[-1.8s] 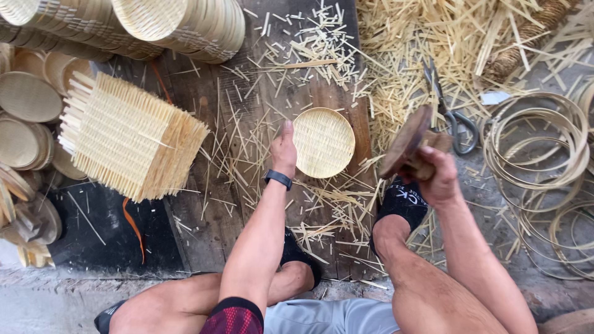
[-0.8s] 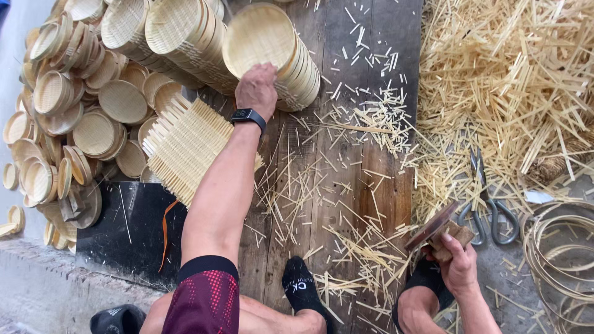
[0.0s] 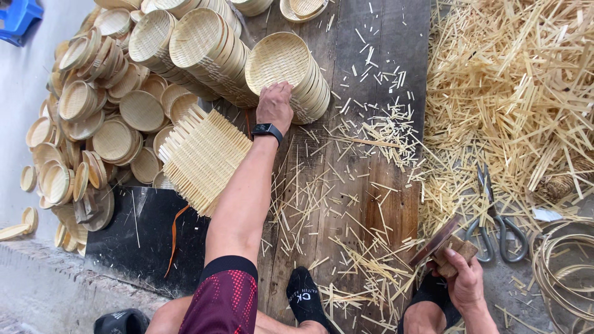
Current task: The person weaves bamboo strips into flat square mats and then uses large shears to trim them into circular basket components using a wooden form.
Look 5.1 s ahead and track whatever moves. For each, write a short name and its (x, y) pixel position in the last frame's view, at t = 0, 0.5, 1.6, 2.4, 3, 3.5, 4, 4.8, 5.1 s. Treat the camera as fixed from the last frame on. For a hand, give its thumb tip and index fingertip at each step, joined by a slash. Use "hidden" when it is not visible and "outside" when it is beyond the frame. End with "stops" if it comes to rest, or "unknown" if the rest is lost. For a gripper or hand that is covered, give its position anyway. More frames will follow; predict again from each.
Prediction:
round wooden form with block handle: (440, 245) (395, 222) (372, 224) hidden hidden hidden hidden hidden hidden
woven bamboo mat piece: (204, 160) (204, 160) (331, 186) (377, 213) stops
thin bamboo ring: hidden hidden hidden hidden (586, 255) (426, 276) (411, 277) (525, 209) hidden
left hand: (288, 95)/(291, 85) (366, 202)/(371, 202) (331, 210)/(336, 206) (346, 211)/(343, 201) (346, 202)/(337, 187) (398, 215)/(415, 209) (361, 177)/(369, 220) (319, 169)/(335, 175) (333, 183)/(335, 181)
right hand: (450, 252)/(444, 244) (436, 220)/(407, 217) (439, 227)/(414, 227) (413, 231)/(420, 227) (544, 256)/(550, 263) (410, 239)/(415, 223) (383, 221)/(378, 214) (514, 172)/(499, 180) (545, 238)/(537, 224)

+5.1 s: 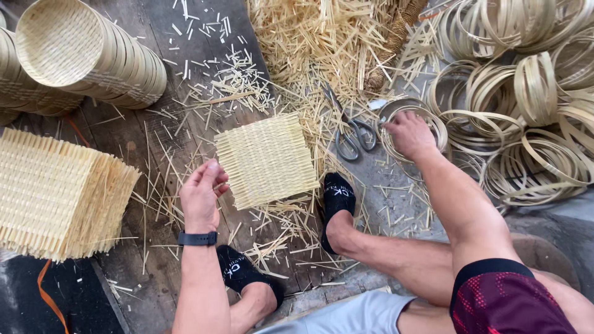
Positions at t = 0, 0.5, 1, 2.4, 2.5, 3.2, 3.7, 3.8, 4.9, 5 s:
thin bamboo ring: (413, 128) (420, 136) (292, 197) (273, 177) (273, 174) (276, 165) (279, 165) (279, 164) (285, 157) (286, 157)
left hand: (212, 164)/(215, 162) (225, 162)/(225, 157) (226, 132)/(257, 171) (228, 146)/(237, 158) (224, 149)/(232, 160) (249, 172)/(244, 172) (251, 171)/(246, 172) (253, 171)/(247, 171) (276, 130)/(275, 125) (275, 130)/(275, 127)
right hand: (394, 130)/(386, 124) (423, 105)/(421, 100) (259, 168)/(246, 159) (295, 123)/(295, 143) (298, 123)/(291, 141) (306, 153)/(307, 145) (305, 153)/(308, 145) (305, 153)/(309, 146) (290, 187)/(292, 197) (291, 187)/(294, 196)

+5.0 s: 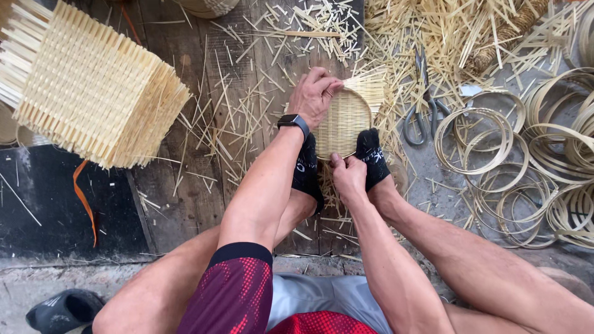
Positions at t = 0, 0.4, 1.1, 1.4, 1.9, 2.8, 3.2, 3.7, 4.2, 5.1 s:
round wooden form with block handle: hidden hidden hidden hidden (313, 114) (331, 97) (332, 102) (335, 108) (332, 109) (341, 113)
woven bamboo mat piece: (342, 119) (341, 27) (332, 49) (335, 89) (363, 167) outside (379, 2) (390, 10) (400, 1) (403, 12)
large metal shears: (426, 95) (426, 95) (426, 95) (426, 95) (426, 95) (415, 116) (379, 98) (388, 98) (394, 100) (386, 102)
thin bamboo ring: (340, 122) (333, 116) (327, 118) (325, 127) (327, 117) (331, 97) (332, 102) (334, 108) (332, 109) (340, 113)
left hand: (339, 88)/(338, 84) (334, 78)/(332, 80) (325, 74)/(319, 91) (325, 84)/(315, 101) (300, 142)/(308, 137) (335, 114)/(335, 70) (338, 119)/(324, 77) (331, 127)/(339, 86) (347, 120)/(312, 82) (348, 136)/(338, 85)
right hand: (333, 154)/(333, 164) (342, 82)/(348, 75) (342, 76)/(340, 93) (351, 83)/(345, 102) (399, 150)/(400, 149) (391, 144)/(403, 145) (390, 117)/(403, 114) (401, 118)/(413, 105) (395, 126)/(417, 111) (384, 127)/(409, 112)

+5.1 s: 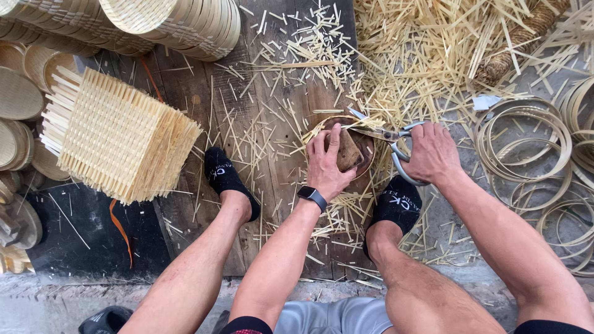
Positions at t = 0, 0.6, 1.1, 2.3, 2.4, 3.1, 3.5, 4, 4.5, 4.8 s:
round wooden form with block handle: (343, 148) (343, 149) (345, 152) (336, 156) (338, 157) (335, 153) (335, 155) (336, 160) (333, 163) (330, 161)
large metal shears: (389, 136) (398, 142) (398, 142) (390, 135) (380, 135) (392, 137) (399, 130) (416, 138) (441, 121) (426, 91)
thin bamboo ring: (342, 148) (342, 149) (344, 152) (336, 156) (338, 157) (335, 153) (335, 155) (336, 160) (333, 163) (330, 161)
left hand: (352, 170)/(336, 123) (354, 169)/(336, 123) (349, 178)/(349, 129) (331, 177)/(356, 143) (330, 180)/(359, 147) (337, 180)/(337, 130) (348, 179)/(339, 132) (343, 178)/(327, 126) (341, 181)/(326, 132) (312, 129)/(310, 126)
right hand: (393, 154)/(420, 136) (403, 159)/(427, 148) (404, 159)/(430, 146) (401, 150)/(422, 134) (402, 149)/(414, 137) (402, 152)/(427, 137) (404, 147)/(432, 138) (416, 156)/(439, 160) (438, 135)/(459, 128) (416, 126)/(440, 122)

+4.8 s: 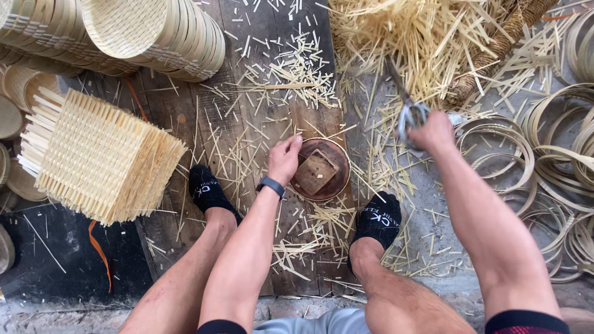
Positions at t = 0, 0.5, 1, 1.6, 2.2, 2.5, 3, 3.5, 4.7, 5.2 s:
round wooden form with block handle: (318, 169) (327, 174) (323, 174) (322, 161) (331, 162) (337, 166) (341, 171) (411, 145) (420, 144) (332, 154)
woven bamboo mat piece: hidden hidden hidden hidden (320, 151) (329, 151) (317, 155) (299, 140) outside (103, 37)
thin bamboo ring: (318, 169) (327, 170) (323, 173) (319, 161) (322, 154) (329, 154) (317, 155) (299, 140) outside (103, 37)
left hand: (300, 138)/(298, 135) (328, 141)/(324, 137) (296, 165)/(291, 164) (296, 168)/(300, 167) (316, 174)/(310, 154) (323, 148)/(324, 143) (301, 135)/(301, 136) (326, 166)/(325, 150) (164, 38)/(164, 25) (305, 143)/(300, 139)
right hand: (399, 133)/(422, 129) (349, 159)/(354, 158) (351, 170)/(354, 169) (349, 169)/(348, 171) (353, 159)/(347, 163) (337, 165)/(332, 162) (353, 169)/(353, 165) (399, 152)/(428, 129) (408, 153)/(436, 131) (368, 137)/(344, 135)

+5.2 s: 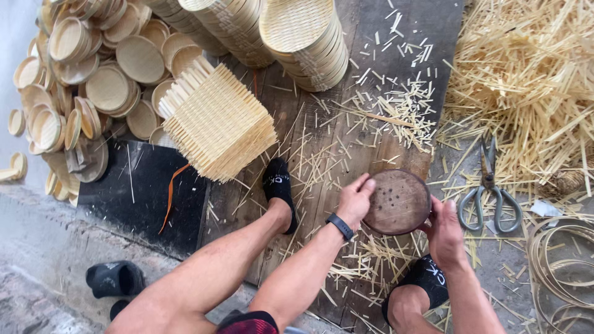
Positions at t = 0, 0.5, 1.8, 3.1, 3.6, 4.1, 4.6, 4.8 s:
round wooden form with block handle: (396, 201) (379, 187) hidden hidden hidden hidden hidden hidden
square woven mat with long protruding strips: (210, 119) (201, 105) (375, 189) (395, 217) stops
thin bamboo ring: hidden hidden hidden outside outside (554, 227) (507, 250) (493, 278)
left hand: (380, 180)/(374, 174) (231, 143)/(203, 114) (340, 186)/(335, 177) (438, 244)/(445, 230) outside/(567, 313) (497, 264)/(509, 237) (423, 237)/(433, 205) (420, 240)/(442, 212)
right hand: (448, 200)/(420, 189) (411, 214)/(405, 216) (399, 200)/(405, 195) outside (536, 329)/(548, 332) outside (536, 226)/(581, 183) (511, 222)/(509, 211)

